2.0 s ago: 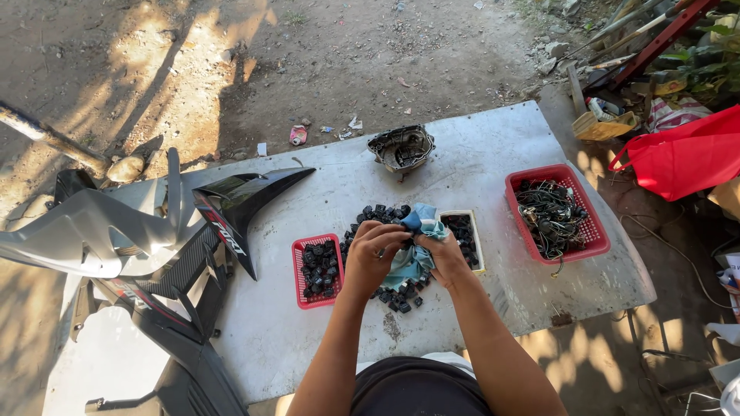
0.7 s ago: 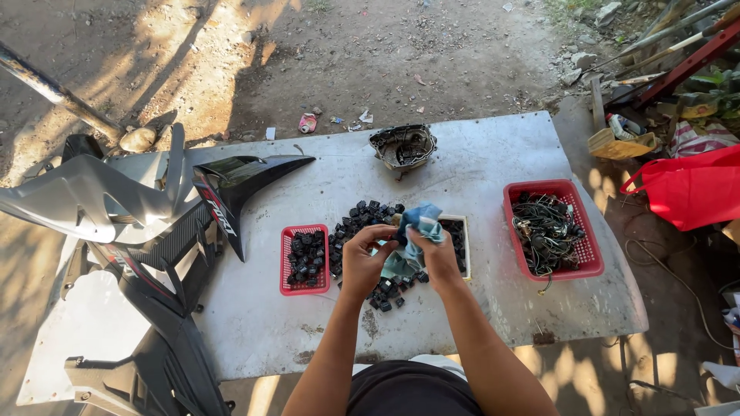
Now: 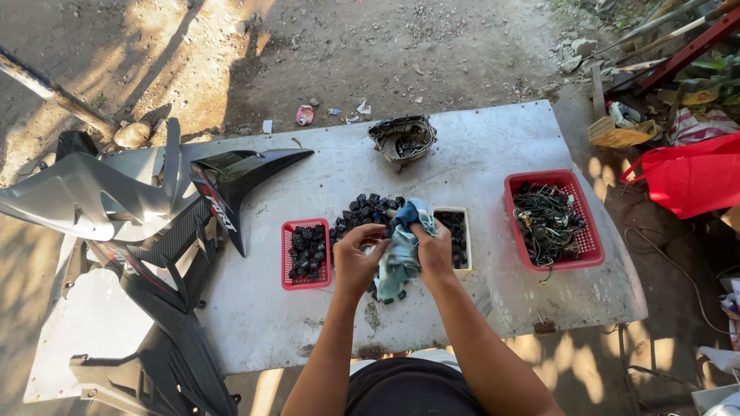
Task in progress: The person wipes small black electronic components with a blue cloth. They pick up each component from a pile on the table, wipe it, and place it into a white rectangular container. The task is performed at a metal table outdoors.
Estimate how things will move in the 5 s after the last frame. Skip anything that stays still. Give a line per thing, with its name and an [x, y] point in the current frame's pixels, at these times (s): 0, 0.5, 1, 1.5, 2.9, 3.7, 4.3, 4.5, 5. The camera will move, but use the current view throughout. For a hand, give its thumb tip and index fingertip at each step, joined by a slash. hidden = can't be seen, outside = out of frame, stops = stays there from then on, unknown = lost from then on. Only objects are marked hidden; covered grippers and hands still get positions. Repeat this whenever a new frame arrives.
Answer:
light blue cloth: [404, 246] [374, 253] [365, 252] [365, 249] [369, 246] [367, 245] [370, 240] [368, 250] [385, 258]
small black electronic component: [388, 232] [363, 241] [347, 239] [350, 236] [354, 231] [348, 230] [338, 229] [351, 236] [372, 244]
left hand: [389, 241]/[383, 227] [367, 245]/[365, 238] [350, 251]/[349, 232] [352, 248]/[349, 234] [357, 240]/[352, 224] [350, 238]/[346, 222] [339, 234]/[342, 229] [351, 240]/[354, 234] [379, 252]/[376, 247]
right hand: [408, 223]/[409, 221] [371, 234]/[377, 239] [358, 239]/[359, 235] [361, 236]/[361, 236] [377, 237]/[373, 237] [372, 237]/[367, 226] [380, 235]/[380, 224] [370, 237]/[364, 236] [382, 235]/[384, 241]

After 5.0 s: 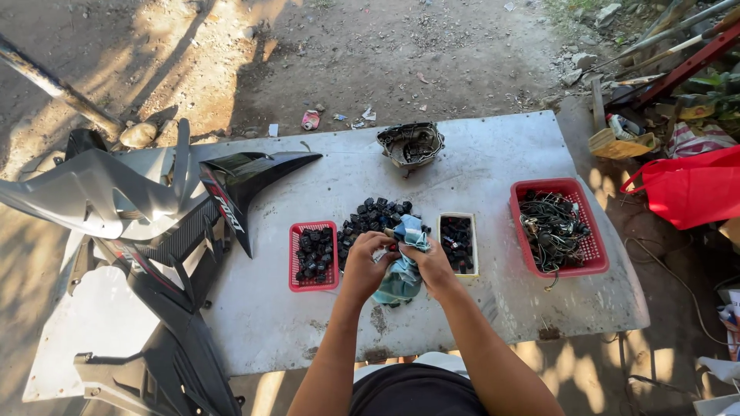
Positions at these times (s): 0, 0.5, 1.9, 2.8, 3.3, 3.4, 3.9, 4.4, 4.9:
light blue cloth: [404, 259] [423, 250] [418, 254] [358, 261] [346, 260] [349, 260] [358, 252] [380, 243] [365, 244]
small black electronic component: [392, 245] [413, 251] [395, 259] hidden hidden hidden [329, 247] [337, 241] [332, 247]
left hand: [400, 253]/[396, 247] [415, 256]/[415, 244] [400, 260]/[398, 250] [340, 256]/[344, 247] [322, 258]/[326, 250] [325, 260]/[329, 253] [335, 254]/[336, 235] [341, 249]/[335, 226] [349, 257]/[339, 236]
right hand: [401, 236]/[402, 242] [415, 238]/[418, 244] [414, 248]/[418, 246] [357, 248]/[359, 251] [342, 253]/[343, 254] [347, 252]/[347, 253] [354, 249]/[357, 236] [387, 227]/[392, 230] [360, 247]/[357, 247]

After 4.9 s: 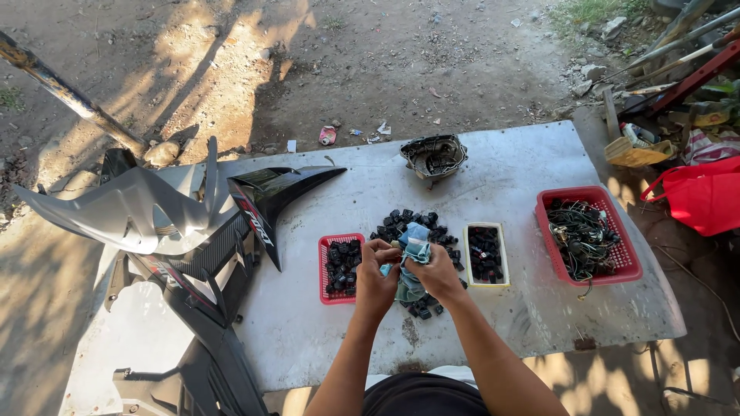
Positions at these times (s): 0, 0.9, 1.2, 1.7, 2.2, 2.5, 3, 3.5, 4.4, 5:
light blue cloth: [413, 254] [404, 260] [399, 264] [389, 264] [400, 271] [404, 273] [415, 267] [436, 254] [476, 288] [479, 302]
small black electronic component: [383, 258] [376, 269] [371, 273] hidden hidden hidden hidden hidden [470, 263] [470, 288]
left hand: [399, 268]/[389, 247] [386, 276]/[376, 261] [381, 276]/[373, 264] [379, 278]/[367, 261] [384, 282]/[380, 264] [391, 288]/[391, 263] [407, 284]/[409, 253] [441, 262]/[444, 234] [477, 267]/[476, 257] [474, 285]/[474, 278]
right hand: [408, 257]/[405, 257] [395, 271]/[400, 258] [397, 272]/[396, 260] [383, 270]/[388, 254] [391, 270]/[399, 264] [397, 274]/[397, 276] [412, 262]/[412, 257] [431, 252]/[428, 253] [498, 276]/[501, 279] [476, 288]/[474, 294]

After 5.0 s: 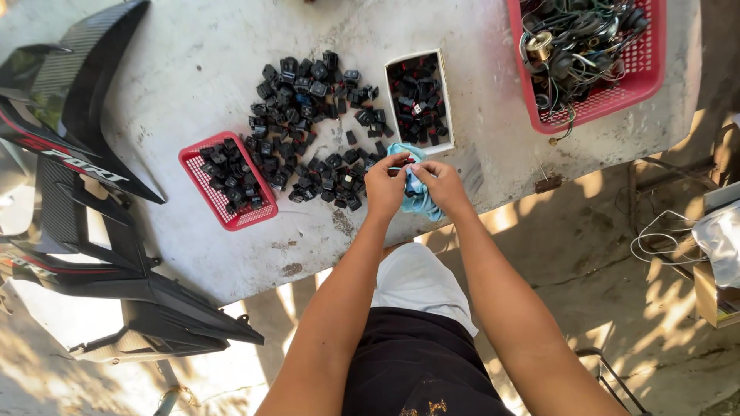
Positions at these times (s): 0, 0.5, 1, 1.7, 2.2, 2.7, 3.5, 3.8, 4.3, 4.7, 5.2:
light blue cloth: [416, 187] [410, 181] [385, 181] [379, 191] [358, 218] [330, 225] [295, 285] [309, 300] [335, 309] [343, 286] [350, 281]
small black electronic component: hidden hidden hidden [346, 156] [336, 187] [318, 220] [255, 333] hidden hidden hidden hidden
left hand: [407, 166]/[407, 154] [384, 164]/[385, 147] [340, 155]/[336, 152] [347, 145]/[339, 146] [339, 183]/[348, 174] [307, 253]/[307, 220] [245, 327]/[213, 307] [269, 330]/[288, 328] [288, 339]/[314, 351] [296, 341]/[322, 351] [286, 328]/[322, 330]
right hand: [412, 166]/[411, 170] [426, 155]/[426, 155] [369, 159]/[369, 148] [356, 158]/[360, 158] [349, 183]/[350, 185] [306, 254]/[342, 177] [270, 283]/[281, 270] [293, 278]/[306, 302] [307, 281]/[333, 308] [313, 264]/[331, 275] [308, 276]/[335, 280]

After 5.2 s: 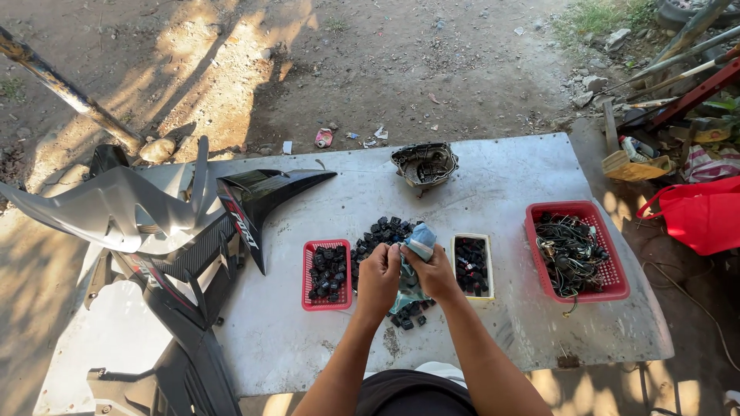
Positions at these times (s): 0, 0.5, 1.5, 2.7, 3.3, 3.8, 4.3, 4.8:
light blue cloth: [414, 259] [412, 262] [413, 258] [406, 264] [434, 263] [444, 257] [437, 263] [419, 267]
left hand: [392, 248]/[399, 268] [389, 247]/[393, 272] [386, 246]/[390, 263] [389, 253]/[395, 243] [431, 256]/[429, 249] [440, 255]/[437, 252] [420, 254]/[427, 267] [406, 265]/[412, 258]
right hand: [398, 248]/[406, 259] [398, 244]/[403, 258] [412, 227]/[417, 237] [405, 241]/[407, 245] [435, 240]/[429, 241] [441, 239]/[438, 245] [427, 253]/[426, 255] [412, 247]/[414, 248]

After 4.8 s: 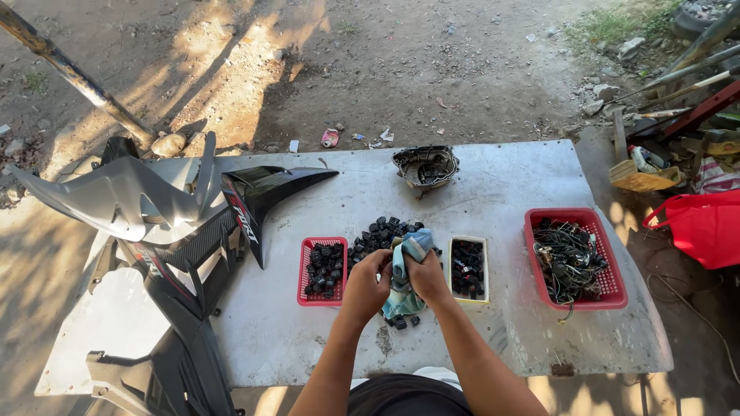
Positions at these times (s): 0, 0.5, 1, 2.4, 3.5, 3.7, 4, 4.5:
light blue cloth: [406, 267] [395, 272] [395, 268] [392, 247] [392, 261] stops
small black electronic component: hidden hidden hidden [373, 283] [364, 255] [366, 253] stops
left hand: [391, 263]/[397, 257] [381, 267]/[385, 253] [378, 260]/[383, 246] [377, 251]/[373, 272] [373, 257]/[373, 249] [370, 255]/[370, 248] stops
right hand: [400, 246]/[403, 247] [396, 246]/[392, 244] [396, 241]/[392, 241] [385, 245]/[376, 244] [394, 236]/[402, 234] [394, 237]/[398, 237] [389, 235]/[392, 235] [399, 233]/[400, 232]

